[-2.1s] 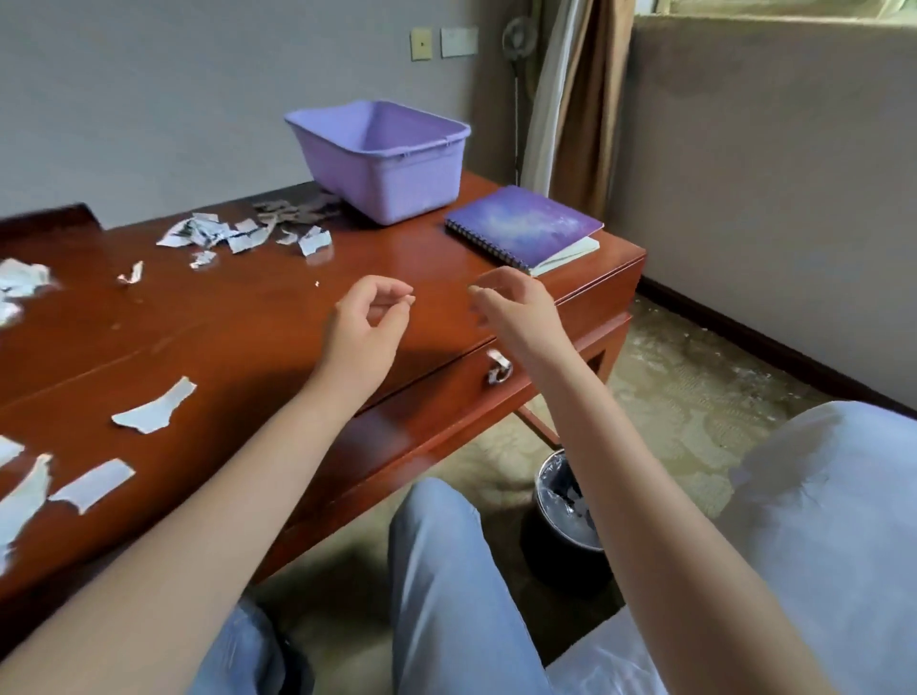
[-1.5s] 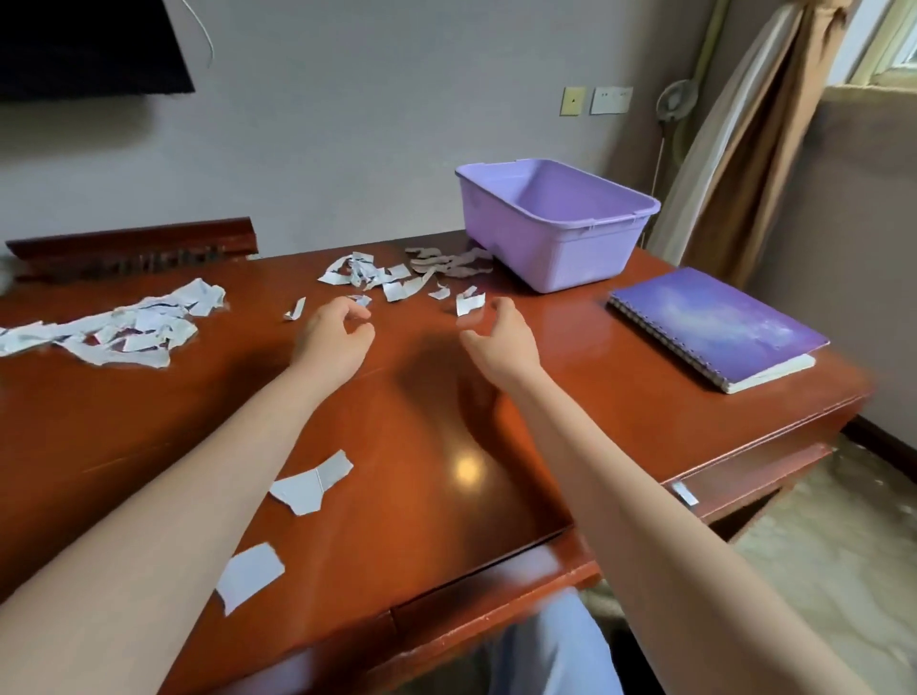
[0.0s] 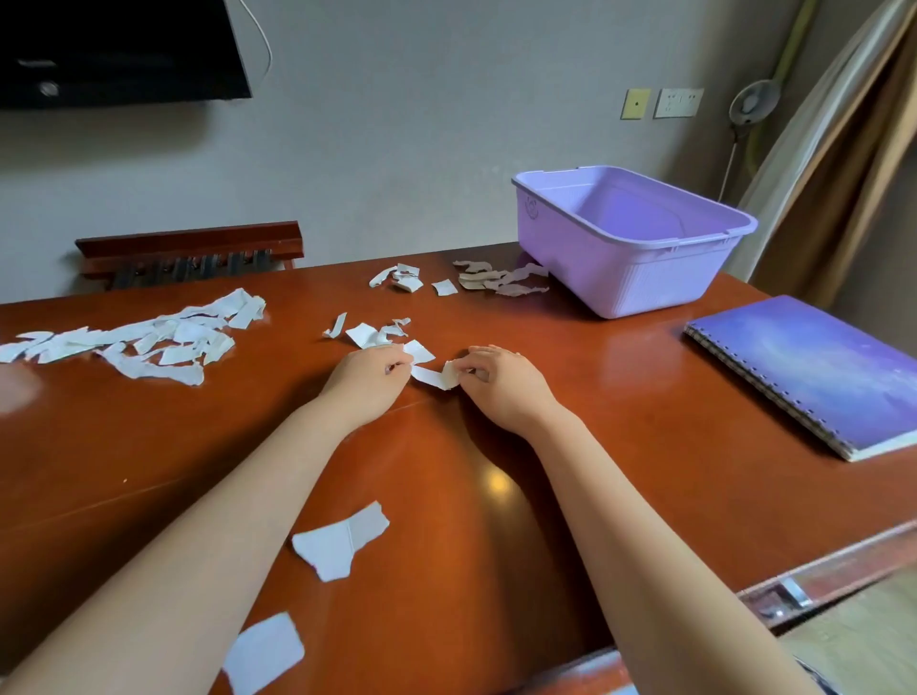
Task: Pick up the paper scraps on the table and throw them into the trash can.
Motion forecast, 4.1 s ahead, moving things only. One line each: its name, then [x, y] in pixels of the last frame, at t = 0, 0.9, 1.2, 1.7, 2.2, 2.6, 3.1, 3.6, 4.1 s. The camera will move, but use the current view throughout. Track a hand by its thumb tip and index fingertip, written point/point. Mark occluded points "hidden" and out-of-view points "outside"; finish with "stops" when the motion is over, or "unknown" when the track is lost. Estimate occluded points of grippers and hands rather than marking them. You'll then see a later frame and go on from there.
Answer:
small bunch of white paper scraps: [387, 341] [390, 379] [389, 374] [398, 393] [394, 404] [387, 415] hidden hidden hidden
few folded white paper scraps: [437, 377] [457, 403] [469, 401] [464, 409] [456, 427] [466, 429] [462, 419] [505, 465] [496, 486]
left hand: [403, 354]/[410, 345] [376, 376]/[382, 362] [411, 396]/[408, 363] [418, 400]/[397, 352] [406, 390]/[394, 382] [402, 387]/[384, 412] [359, 364]/[352, 405] [386, 427]/[372, 444] [401, 502]/[357, 496]
right hand: [468, 366]/[448, 362] [455, 412]/[447, 392] [467, 403]/[466, 334] [452, 392]/[469, 363] [464, 391]/[483, 400] [465, 378]/[485, 402] [457, 370]/[480, 401] [490, 440]/[516, 426] [493, 448]/[503, 455]

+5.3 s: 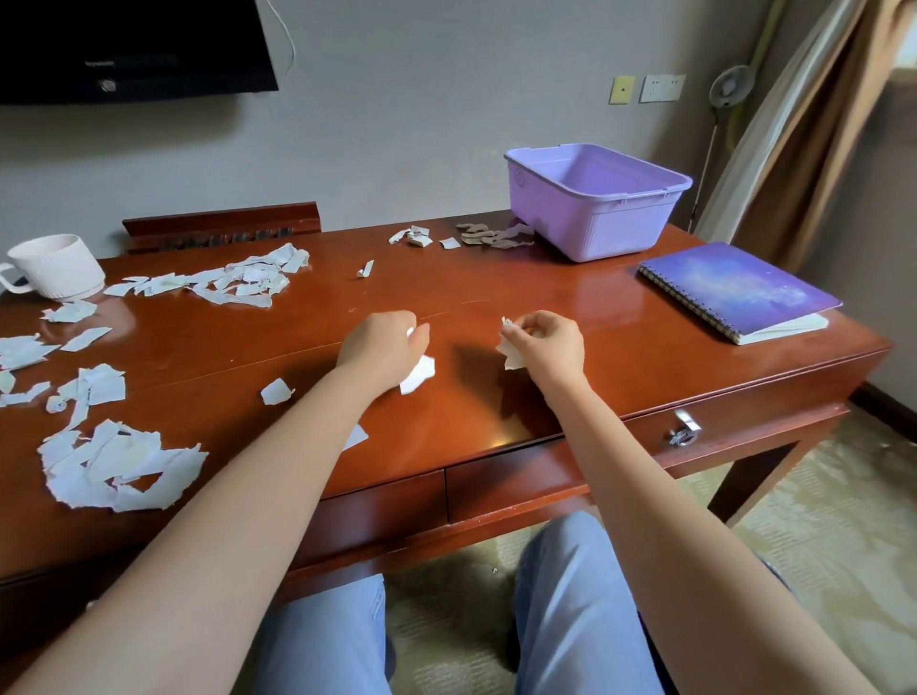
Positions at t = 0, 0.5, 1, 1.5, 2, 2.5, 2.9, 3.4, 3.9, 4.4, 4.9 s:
few folded white paper scraps: [510, 348] [723, 386] [834, 512] [797, 573] [746, 577] hidden hidden hidden hidden hidden hidden
Y-shaped white paper scrap: [417, 374] [659, 389] [834, 454] [791, 541] [744, 553] [735, 570] [739, 597] hidden hidden hidden hidden
left hand: [419, 317]/[407, 344] [666, 337]/[642, 357] [859, 405]/[830, 418] [809, 504]/[788, 510] [753, 523]/[737, 529] [742, 542]/[714, 550] [741, 544]/[717, 550] [766, 543]/[745, 548] [817, 503]/[807, 512] [774, 338]/[771, 331] [408, 272]/[412, 260]
right hand: [503, 323]/[511, 334] [721, 355]/[727, 367] [842, 492]/[842, 499] [797, 557]/[805, 568] [754, 573]/[753, 579] [768, 566]/[758, 561] [776, 570]/[774, 567] [768, 569]/[767, 570] [822, 525]/[810, 517] [786, 351]/[776, 339] [520, 269]/[511, 261]

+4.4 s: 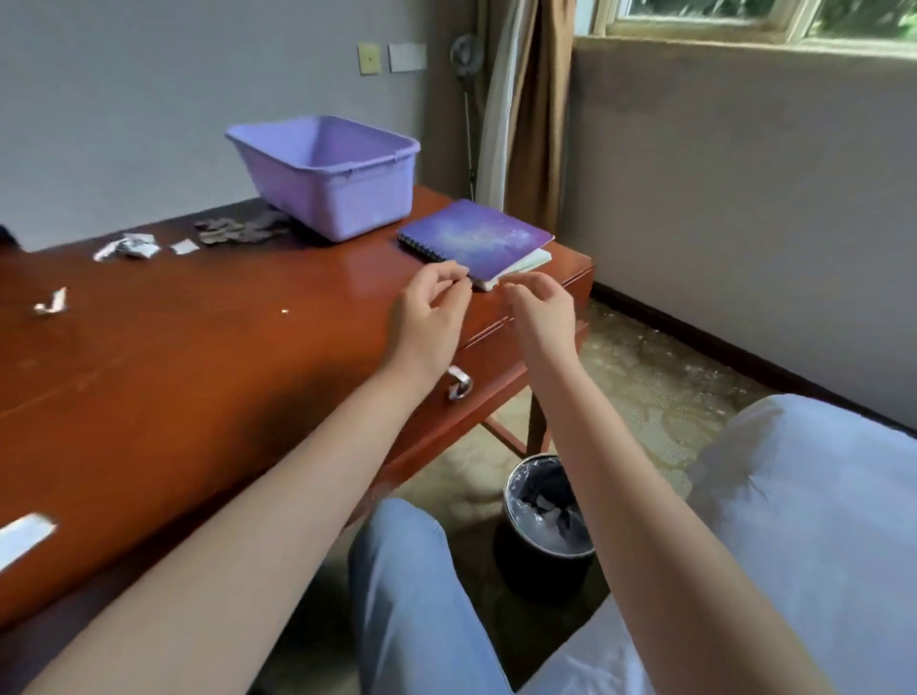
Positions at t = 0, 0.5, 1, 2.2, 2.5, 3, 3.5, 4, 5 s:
bunch of curled white paper scraps: [129, 246] [129, 246] [129, 246] [144, 247] [146, 250] [128, 225] [270, 273] [515, 335] [548, 426]
bunch of ragged paper strips: [242, 228] [242, 228] [242, 228] [198, 238] [203, 241] [247, 219] [383, 256] [581, 331] [586, 469]
small square paper scrap: [185, 246] [185, 246] [185, 246] [180, 244] [194, 249] [218, 259] stops
left hand: [472, 282]/[474, 275] [54, 296]/[66, 279] [121, 247]/[89, 225] [146, 244]/[134, 238] [155, 240]/[135, 240] [139, 207]/[129, 223] [297, 252]/[285, 280] [537, 324]/[525, 345] [559, 424]/[551, 431]
right hand: [503, 289]/[493, 280] [232, 263]/[226, 255] [235, 232]/[242, 220] [188, 241]/[202, 239] [188, 240]/[212, 240] [211, 203]/[242, 235] [356, 232]/[373, 260] [569, 307]/[573, 324] [584, 442]/[588, 461]

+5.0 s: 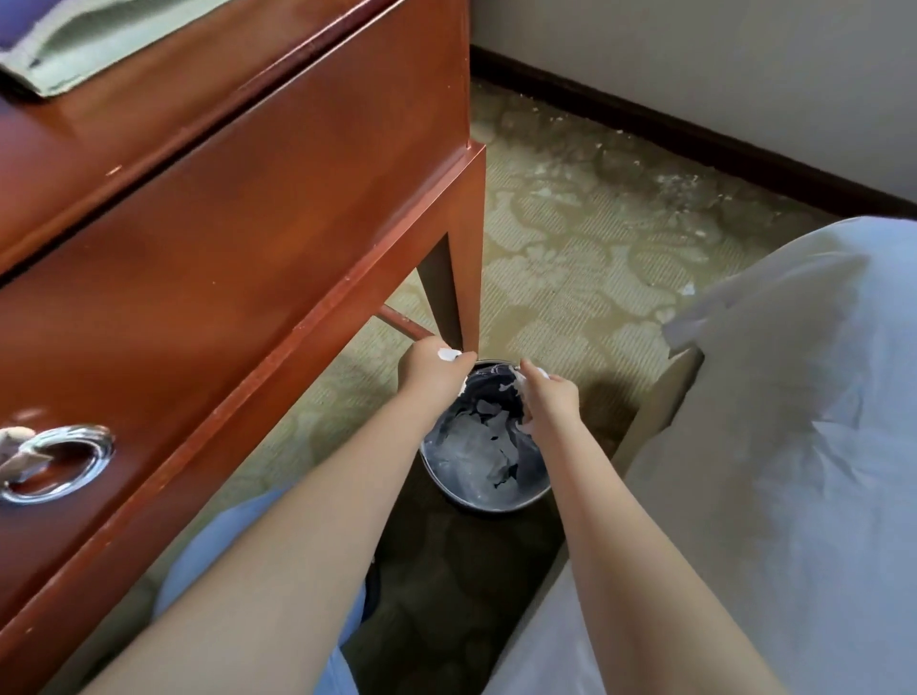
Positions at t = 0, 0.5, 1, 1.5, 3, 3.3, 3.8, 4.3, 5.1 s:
bunch of curled white paper scraps: [450, 357] [448, 374] [463, 410] hidden hidden hidden hidden hidden hidden
bunch of ragged paper strips: [527, 387] [489, 410] hidden hidden hidden hidden hidden hidden hidden
left hand: [470, 348]/[456, 365] [467, 365]/[456, 370] [465, 382]/[463, 391] [477, 374]/[465, 379] unknown
right hand: [518, 355]/[529, 374] [501, 383]/[499, 403] [513, 372]/[515, 380] [506, 366]/[501, 367] unknown

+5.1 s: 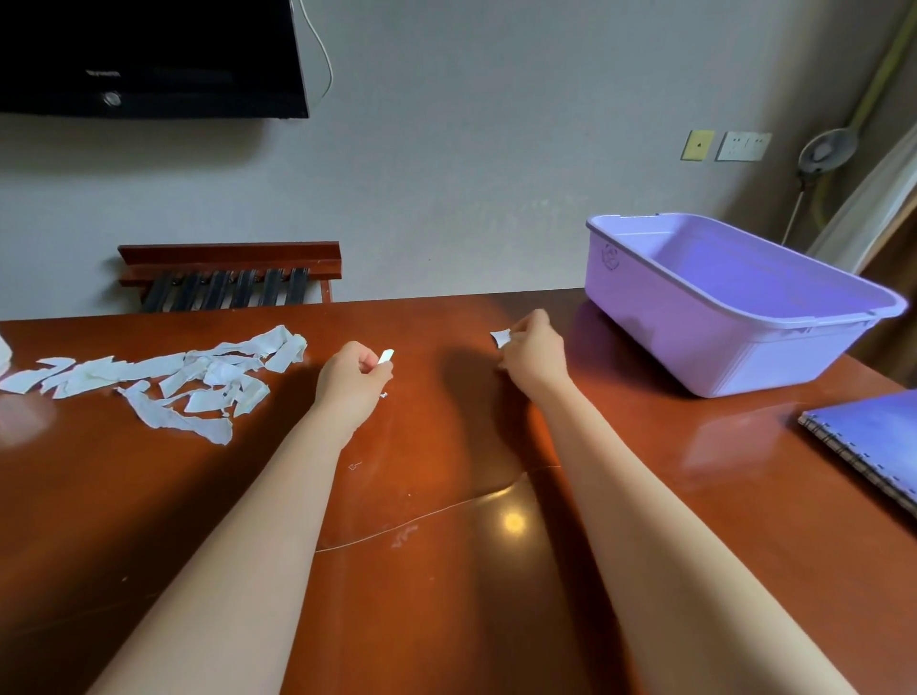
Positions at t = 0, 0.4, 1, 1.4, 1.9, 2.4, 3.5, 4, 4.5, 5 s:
narrow white paper strip: [385, 358] [386, 357] [335, 346] hidden hidden hidden hidden hidden hidden hidden
small square paper scrap: hidden hidden [407, 351] [369, 359] [370, 358] [383, 352] hidden outside outside outside
small square paper scrap: [502, 338] [496, 335] [408, 351] [373, 359] [374, 359] [386, 352] hidden outside outside outside
handful of torn white paper: [258, 361] [258, 361] [258, 361] [270, 367] [291, 347] [289, 332] outside outside outside outside
left hand: [382, 359]/[377, 361] [381, 359]/[377, 358] [335, 349]/[335, 341] [274, 313]/[244, 307] [303, 343]/[268, 332] [299, 310]/[283, 306] outside outside outside outside
right hand: [520, 345]/[511, 336] [492, 340]/[504, 347] [406, 350]/[404, 347] [375, 368]/[348, 366] [375, 361]/[355, 359] [378, 355]/[359, 358] outside outside outside outside

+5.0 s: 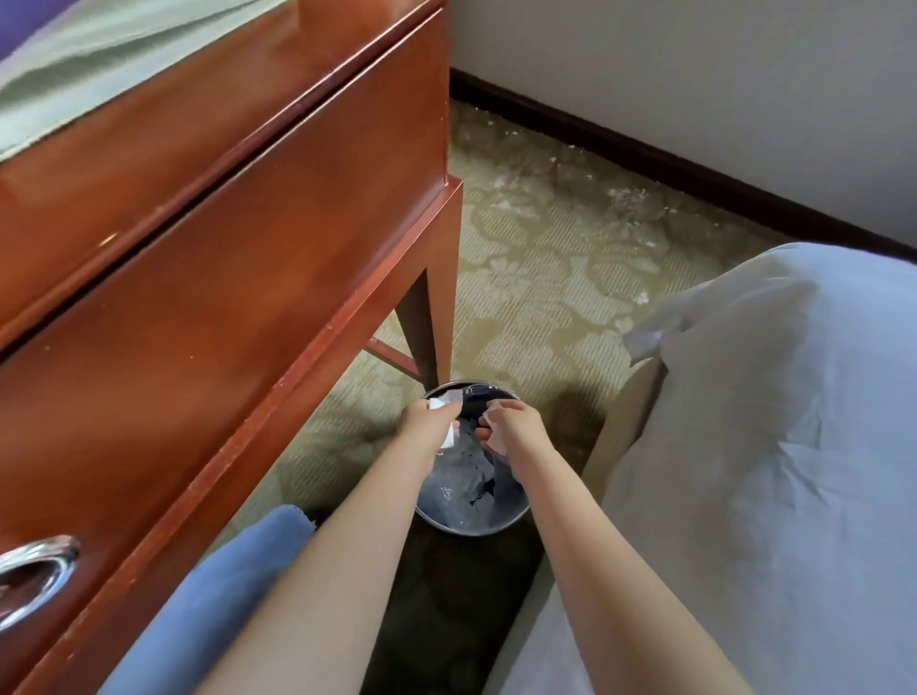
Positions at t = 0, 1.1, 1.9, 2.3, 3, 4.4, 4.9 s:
left hand: [462, 401]/[454, 413] [447, 378]/[455, 384] unknown
right hand: [488, 413]/[482, 408] [484, 379]/[469, 375] unknown

